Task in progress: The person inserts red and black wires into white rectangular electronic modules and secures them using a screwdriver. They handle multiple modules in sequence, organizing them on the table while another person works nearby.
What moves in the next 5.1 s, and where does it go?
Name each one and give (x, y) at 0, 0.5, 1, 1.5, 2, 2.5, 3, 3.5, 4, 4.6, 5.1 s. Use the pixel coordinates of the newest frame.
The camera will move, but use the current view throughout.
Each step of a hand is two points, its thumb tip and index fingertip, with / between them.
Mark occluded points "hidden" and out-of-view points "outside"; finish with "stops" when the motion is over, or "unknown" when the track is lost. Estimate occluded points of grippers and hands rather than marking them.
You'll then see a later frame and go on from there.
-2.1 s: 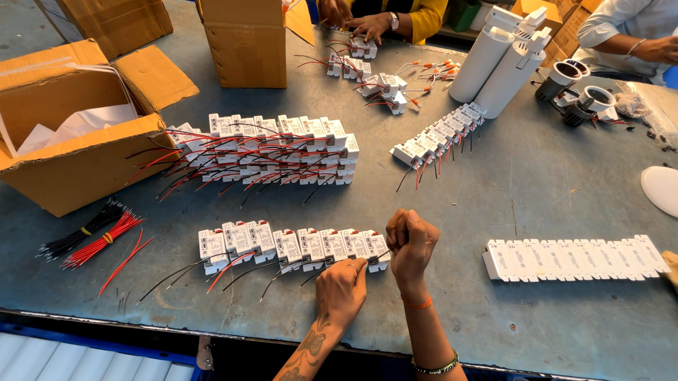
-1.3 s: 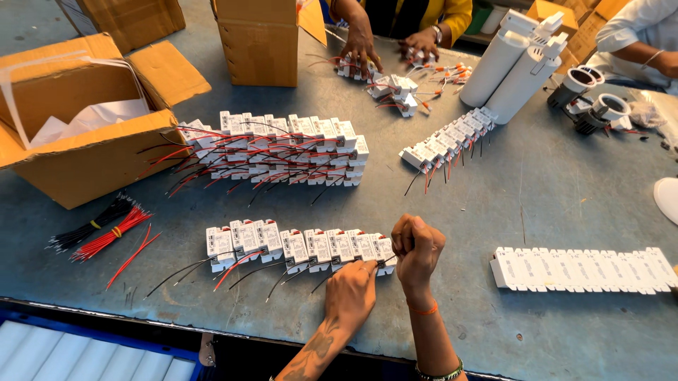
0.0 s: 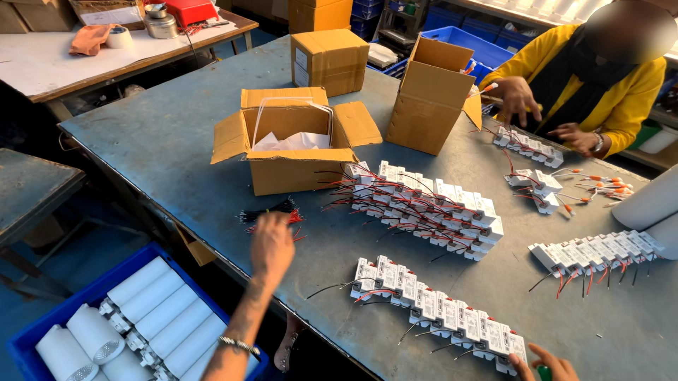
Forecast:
green-handled screwdriver: (543, 374) outside outside outside outside outside outside outside outside outside outside
red wire bundle with yellow band: (288, 219) (289, 216) (395, 284) (394, 280) (401, 277) (388, 268) (292, 232) stops
small bunch of loose red wires: hidden hidden (424, 278) (431, 285) (429, 282) (465, 269) (499, 288) (490, 315) (486, 330) (483, 355) (520, 380)
left hand: (290, 230)/(288, 218) (286, 223)/(290, 225) (398, 290)/(408, 285) (399, 287)/(412, 280) (402, 284)/(413, 285) (385, 276)/(388, 279) (297, 235)/(294, 227) (476, 321)/(491, 318) (481, 336)/(490, 349) (490, 362)/(497, 369) outside
right hand: (509, 351)/(530, 338) (509, 326)/(521, 313) (423, 282)/(417, 278) (423, 286)/(419, 281) (435, 281)/(430, 274) (491, 272)/(488, 263) (527, 289)/(525, 282) (490, 318)/(484, 309) (505, 333)/(501, 311) (519, 352)/(520, 322) (573, 372)/(583, 358)

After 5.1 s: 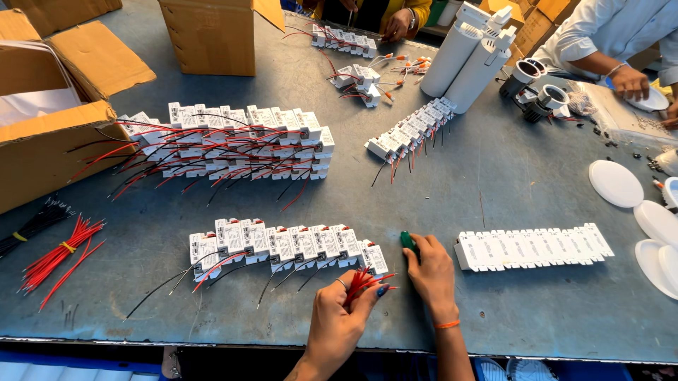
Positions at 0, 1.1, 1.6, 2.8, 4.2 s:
green-handled screwdriver: (414, 257) (403, 265) (399, 265) (399, 264) (371, 247)
small bunch of loose red wires: (360, 286) (361, 274) (364, 274) (298, 272) (329, 267)
left hand: (379, 288)/(375, 293) (364, 278)/(359, 281) (366, 278)/(361, 280) (304, 269)/(301, 261) (332, 268)/(334, 265)
right hand: (408, 247)/(412, 233) (445, 231)/(429, 260) (435, 232)/(423, 261) (441, 232)/(427, 260) (405, 211)/(394, 238)

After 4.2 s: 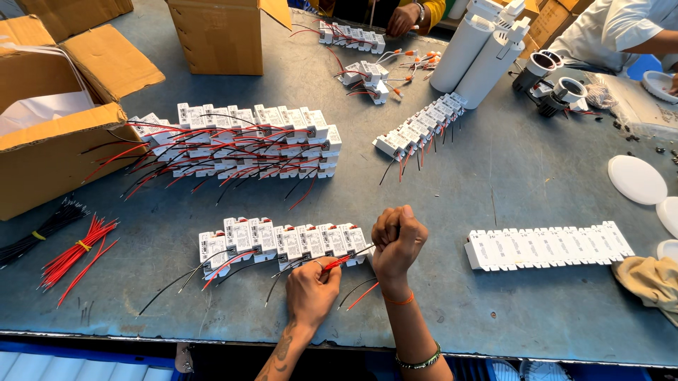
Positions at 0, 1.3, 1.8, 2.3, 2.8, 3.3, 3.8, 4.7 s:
green-handled screwdriver: (374, 246) (367, 249) (350, 246) (345, 246) (342, 247) (343, 247) (325, 247) (316, 247)
small bunch of loose red wires: (332, 266) (289, 257) (307, 264) (313, 261) (321, 264) (313, 267) (282, 264) (289, 263)
left hand: (335, 266)/(337, 263) (291, 260)/(293, 251) (313, 264)/(311, 262) (316, 262)/(314, 261) (317, 266)/(318, 258) (309, 272)/(315, 259) (282, 268)/(283, 260) (290, 263)/(291, 258)
right hand: (409, 210)/(397, 237) (395, 208)/(388, 235) (381, 207)/(374, 236) (373, 206)/(366, 234) (366, 204)/(360, 233) (369, 205)/(363, 233) (353, 202)/(347, 231) (343, 203)/(338, 233)

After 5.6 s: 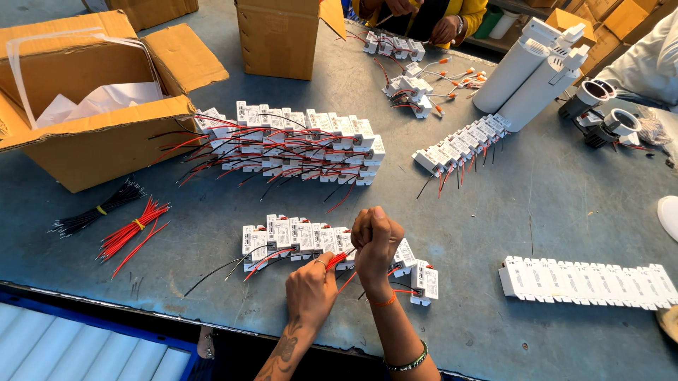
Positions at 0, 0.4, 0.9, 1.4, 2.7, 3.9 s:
green-handled screwdriver: (355, 249) (354, 250) (363, 253) (338, 248) (330, 244) (316, 249)
small bunch of loose red wires: (335, 261) (274, 260) (297, 267) (297, 257) (307, 253) (278, 259)
left hand: (332, 267)/(331, 253) (279, 260)/(280, 250) (304, 267)/(302, 265) (305, 258)/(303, 258) (307, 255)/(306, 252) (281, 261)/(286, 256)
right hand: (379, 211)/(373, 239) (382, 210)/(375, 239) (390, 212)/(383, 240) (366, 208)/(360, 237) (355, 203)/(349, 232) (341, 201)/(337, 230)

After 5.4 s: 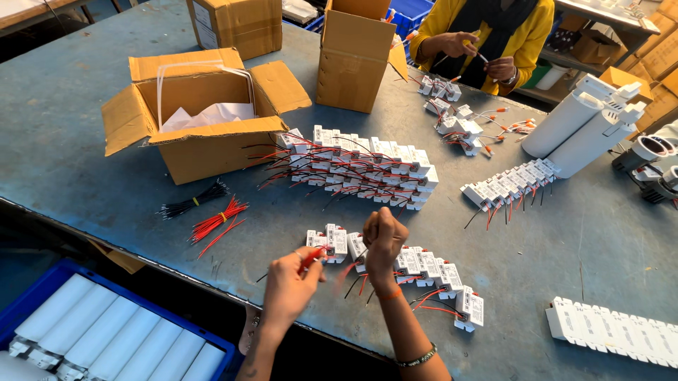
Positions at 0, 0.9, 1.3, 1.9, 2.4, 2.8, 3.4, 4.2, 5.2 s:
green-handled screwdriver: (366, 252) (350, 241) (347, 242) (342, 241) (342, 240) (343, 239) (345, 235) (319, 233) (312, 232)
small bunch of loose red wires: (311, 258) (321, 255) (322, 253) (322, 251) (324, 254) (332, 253) (266, 258) (286, 253) (293, 249)
left hand: (319, 261)/(323, 254) (318, 258)/(319, 253) (319, 257)/(321, 251) (321, 252)/(322, 257) (322, 255)/(324, 256) (325, 257)/(326, 253) (266, 264)/(269, 257) (290, 252)/(290, 251) (292, 249)/(295, 246)
right hand: (388, 209)/(380, 236) (375, 200)/(368, 227) (371, 200)/(365, 227) (365, 199)/(358, 228) (363, 197)/(357, 226) (362, 200)/(357, 227) (372, 197)/(364, 225) (339, 188)/(334, 216) (332, 188)/(327, 215)

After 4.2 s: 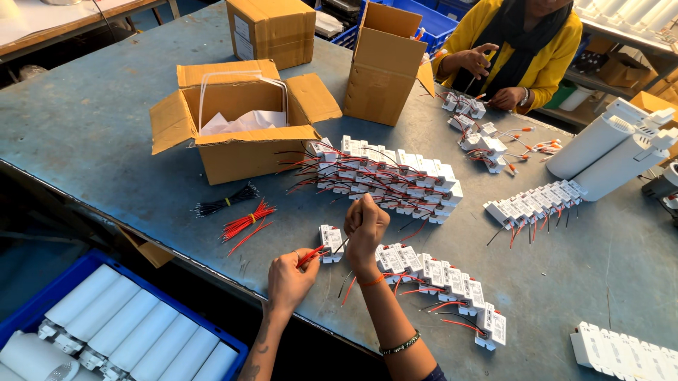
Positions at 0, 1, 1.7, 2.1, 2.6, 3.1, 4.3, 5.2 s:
green-handled screwdriver: (347, 240) (340, 239) (339, 241) (434, 282) (546, 330) (524, 318) (548, 255) (492, 217)
row of white wired modules: (418, 265) (418, 265) (418, 265) (418, 265) (418, 265) (443, 269) (470, 267) (442, 269)
small bunch of loose red wires: (308, 257) (315, 254) (319, 256) (250, 224) (256, 237) stops
left hand: (316, 257)/(315, 256) (317, 254)/(320, 251) (322, 256)/(324, 252) (255, 227)/(252, 226) (319, 233)/(316, 228) (382, 276)/(374, 244) (411, 301)/(406, 280) (430, 326)/(410, 291)
right hand: (369, 197)/(363, 225) (362, 197)/(356, 223) (357, 197)/(352, 225) (488, 241)/(469, 266) (518, 313)/(543, 312) (503, 306)/(524, 299) (536, 248)/(539, 239) (475, 216)/(478, 197)

